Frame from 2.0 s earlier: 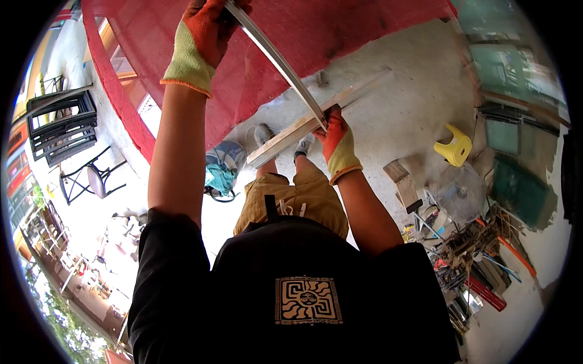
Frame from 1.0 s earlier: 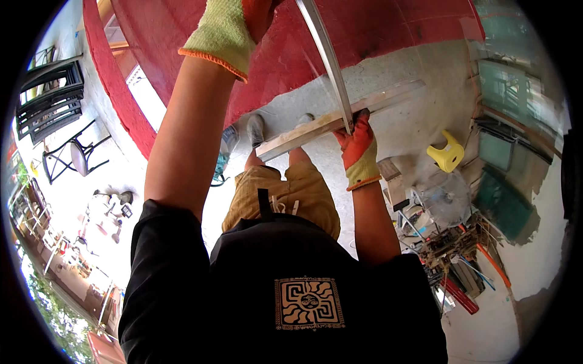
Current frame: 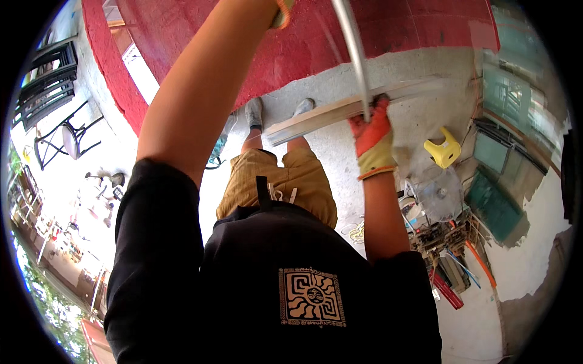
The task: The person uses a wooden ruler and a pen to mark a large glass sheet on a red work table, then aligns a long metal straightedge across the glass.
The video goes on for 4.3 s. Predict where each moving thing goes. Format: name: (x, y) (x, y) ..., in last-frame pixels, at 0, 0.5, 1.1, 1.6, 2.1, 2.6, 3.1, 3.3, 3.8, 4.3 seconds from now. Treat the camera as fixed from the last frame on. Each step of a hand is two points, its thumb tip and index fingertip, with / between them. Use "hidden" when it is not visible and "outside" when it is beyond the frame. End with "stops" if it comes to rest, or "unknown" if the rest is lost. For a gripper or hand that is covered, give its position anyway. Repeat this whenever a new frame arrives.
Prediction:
long metal T-square glass cutter: (351, 36) (272, 38) (118, 63) (113, 52) (111, 51) (124, 38) outside outside outside outside
left hand: outside outside (144, 45)/(155, 46) (140, 47)/(153, 44) (145, 42)/(159, 42) (156, 38)/(164, 40) outside outside outside outside
right hand: (387, 100)/(370, 95) (336, 111)/(320, 109) (232, 154)/(228, 164) (243, 153)/(238, 159) (234, 154)/(229, 165) (247, 145)/(234, 160) (322, 110)/(308, 114) (352, 96)/(336, 98) (444, 66)/(427, 72) (488, 70)/(478, 70)

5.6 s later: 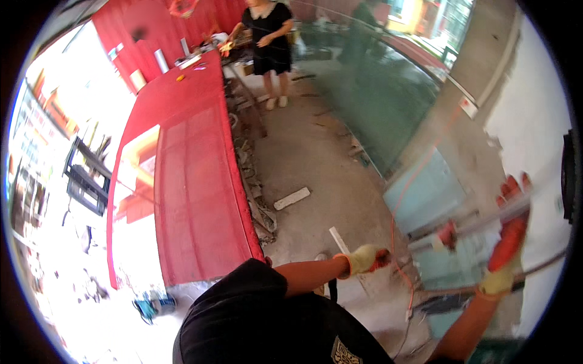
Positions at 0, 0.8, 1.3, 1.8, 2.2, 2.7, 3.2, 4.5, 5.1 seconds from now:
long metal T-square glass cutter: (492, 218) (476, 187) (473, 191) (472, 191) (472, 185) stops
large clear glass sheet: (182, 209) (182, 209) (182, 209) (182, 209) (182, 209) (182, 209) (182, 209) (180, 220) (194, 278)
left hand: (388, 259)/(389, 259) (313, 246)/(312, 243) (311, 301)/(308, 302) (333, 288)/(326, 285) (307, 324)/(303, 322) (266, 347)/(265, 345) (246, 354)/(248, 353) (145, 297)/(155, 293) (157, 334)/(165, 330)
right hand: (523, 196)/(521, 174) (470, 179)/(463, 182) (469, 184)/(463, 188) (469, 196)/(468, 200) (404, 261)/(407, 259) (330, 273)/(334, 270) (323, 287)/(324, 283) (251, 279)/(253, 278) (269, 336)/(266, 333)

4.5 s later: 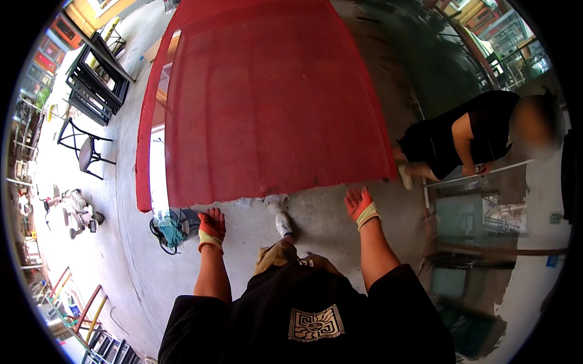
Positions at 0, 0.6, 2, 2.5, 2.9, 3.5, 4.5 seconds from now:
large clear glass sheet: (264, 114) (273, 186) (271, 232) (275, 217) (278, 177) (293, 131) (296, 118)
left hand: (197, 213)/(207, 207) (201, 265)/(211, 259) (234, 299)/(234, 305) (235, 286)/(237, 291) (253, 269)/(253, 272) (306, 243)/(303, 243) (345, 188)/(341, 208)
right hand: (366, 186)/(358, 187) (368, 251)/(358, 249) (369, 282)/(360, 282) (374, 260)/(366, 261) (390, 209)/(381, 213) (402, 144)/(396, 152) (366, 62)/(368, 72)

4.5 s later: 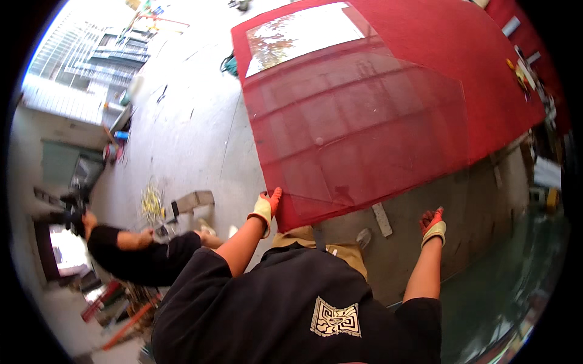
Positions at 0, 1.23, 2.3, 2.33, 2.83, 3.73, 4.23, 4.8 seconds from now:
large clear glass sheet: (355, 136) (351, 120) (357, 115) stops
left hand: (278, 188)/(264, 191) (264, 195)/(251, 195) (358, 156)/(340, 148) (358, 156)/(340, 149) (358, 153)/(342, 147) (354, 155)/(340, 147) (535, 162)/(545, 117) (548, 180)/(555, 147)
right hand: (443, 206)/(431, 212) (464, 150)/(468, 168) (488, 133)/(491, 131) (488, 132)/(491, 129) (488, 125)/(492, 124) (485, 127)/(488, 125) (489, 129)/(493, 128) (488, 130)/(492, 129)

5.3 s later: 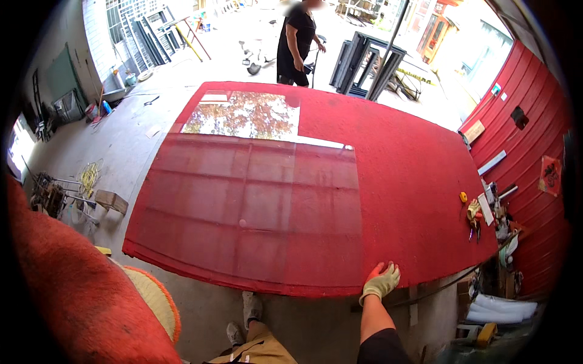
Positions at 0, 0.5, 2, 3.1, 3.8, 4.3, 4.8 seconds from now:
left hand: (250, 306)/(240, 245) (237, 224)/(227, 208) (233, 238)/(227, 225) (237, 234)/(230, 222) (234, 234)/(227, 222) (232, 233)/(228, 224) (230, 272)/(228, 264)

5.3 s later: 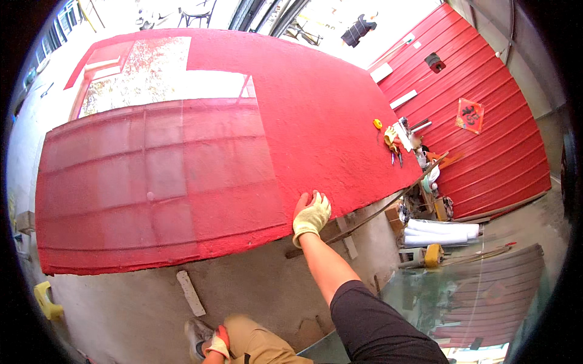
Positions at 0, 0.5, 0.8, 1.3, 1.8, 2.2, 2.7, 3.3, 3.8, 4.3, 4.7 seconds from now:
left hand: (223, 326)/(224, 331) (224, 327)/(224, 330) (225, 329)/(225, 332) (222, 325)/(223, 329) (221, 326)/(223, 330) (220, 325)/(221, 329) (220, 325)/(222, 329) (255, 315)/(254, 307) (169, 205)/(158, 192) stops

